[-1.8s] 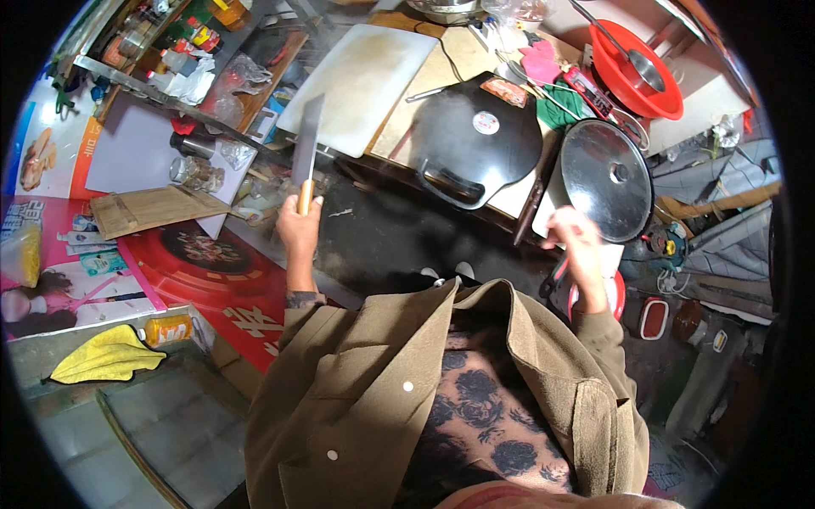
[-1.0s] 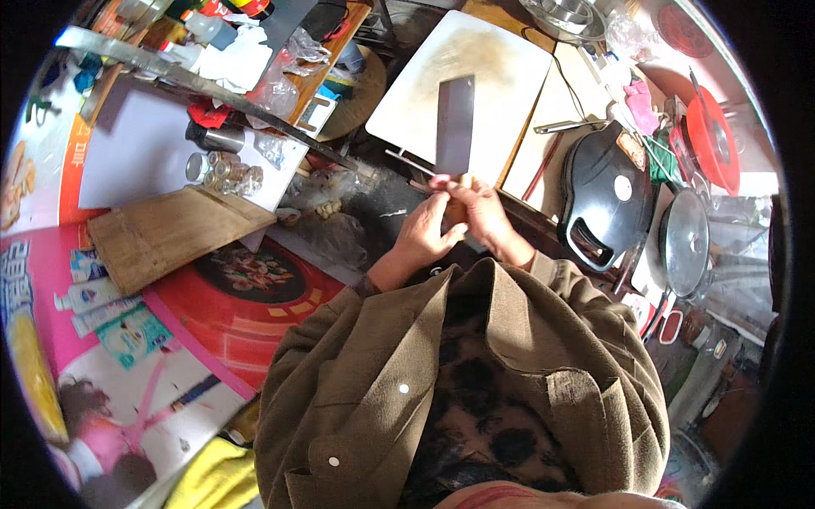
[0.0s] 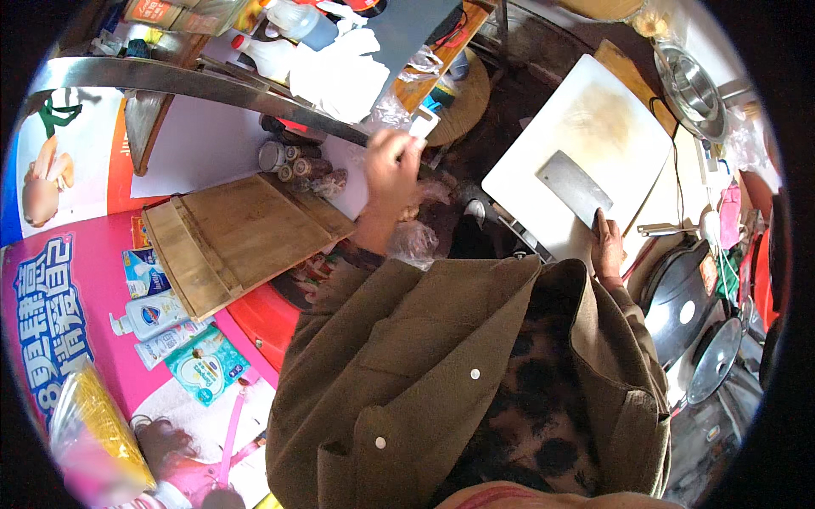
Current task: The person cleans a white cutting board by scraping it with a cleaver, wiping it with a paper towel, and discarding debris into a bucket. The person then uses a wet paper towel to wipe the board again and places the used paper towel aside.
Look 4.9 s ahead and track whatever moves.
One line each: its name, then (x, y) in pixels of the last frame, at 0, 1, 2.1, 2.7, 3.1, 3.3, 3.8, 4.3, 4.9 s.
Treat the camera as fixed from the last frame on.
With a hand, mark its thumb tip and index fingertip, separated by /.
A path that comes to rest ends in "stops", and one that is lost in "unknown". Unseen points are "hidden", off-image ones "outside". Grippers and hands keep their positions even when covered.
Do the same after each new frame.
white paper towel: (350, 53) (357, 43) (506, 116) (554, 134) (527, 175) (541, 170) (605, 195) (610, 213) (558, 198)
white paper towel: hidden hidden (354, 48) (368, 47) (361, 21) outside (529, 112) (562, 206) hidden
left hand: (418, 142)/(416, 143) (347, 21)/(343, 14) (480, 115)/(483, 106) (368, 23)/(363, 17) (342, 8)/(335, 3) outside (512, 77)/(509, 67) (550, 189)/(552, 190) (548, 170)/(555, 191)
right hand: (596, 234)/(599, 209) (590, 239)/(596, 216) (557, 124)/(552, 123) (575, 155)/(575, 144) (559, 178)/(556, 168) (560, 177)/(557, 177) (632, 193)/(629, 186) (617, 241)/(622, 229) (556, 233)/(555, 224)

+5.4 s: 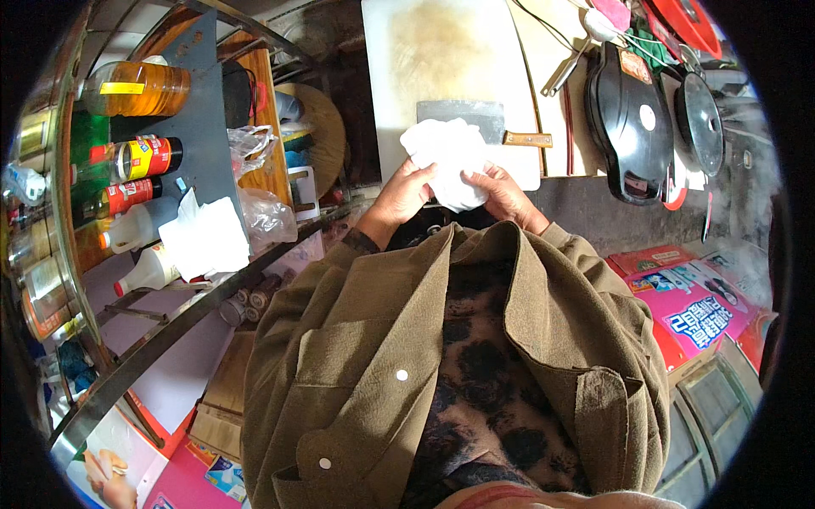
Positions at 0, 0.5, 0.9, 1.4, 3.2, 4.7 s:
cleaver with wooden handle: (469, 115) (469, 115) (469, 115) (469, 115) (469, 115) (520, 71)
white paper towel: (447, 158) (447, 157) (458, 150) (455, 151) (396, 179) (396, 166)
left hand: (435, 161)/(444, 144) (423, 168)/(421, 171) (434, 161)/(424, 160) (408, 157)/(420, 151) (384, 153)/(381, 155) (386, 133)/(380, 136)
right hand: (468, 172)/(458, 163) (465, 153)/(474, 134) (510, 149)/(513, 136) (472, 173)/(474, 97) (409, 180)/(403, 150) (521, 87)/(525, 88)

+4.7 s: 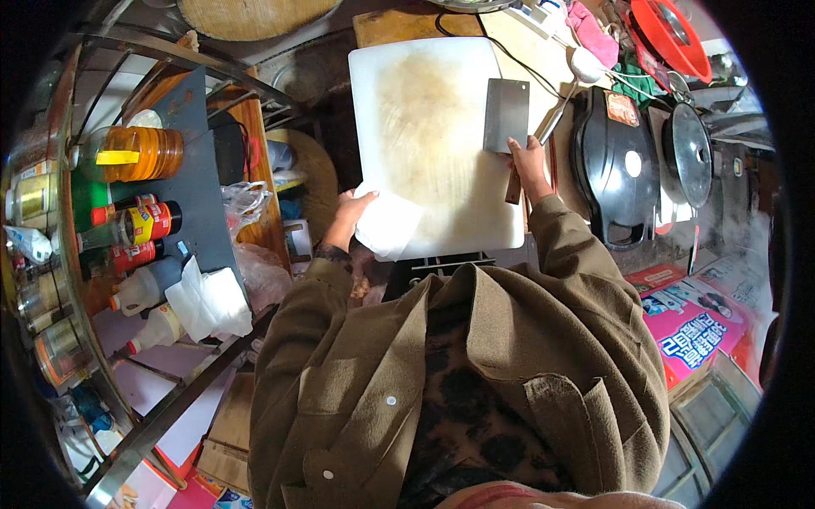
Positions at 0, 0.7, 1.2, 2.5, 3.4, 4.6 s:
cleaver with wooden handle: (507, 121) (438, 105) (479, 90) (462, 62) (437, 79) (393, 108)
left hand: (376, 190)/(371, 191) (373, 195)/(371, 195) (375, 195)/(375, 195) (375, 199)/(368, 202) (373, 200)/(366, 205) (374, 203)/(364, 208)
right hand: (508, 138)/(512, 139) (451, 121)/(458, 116) (484, 103)/(492, 104) (475, 73)/(483, 76) (457, 80)/(463, 66) (417, 98)/(408, 91)

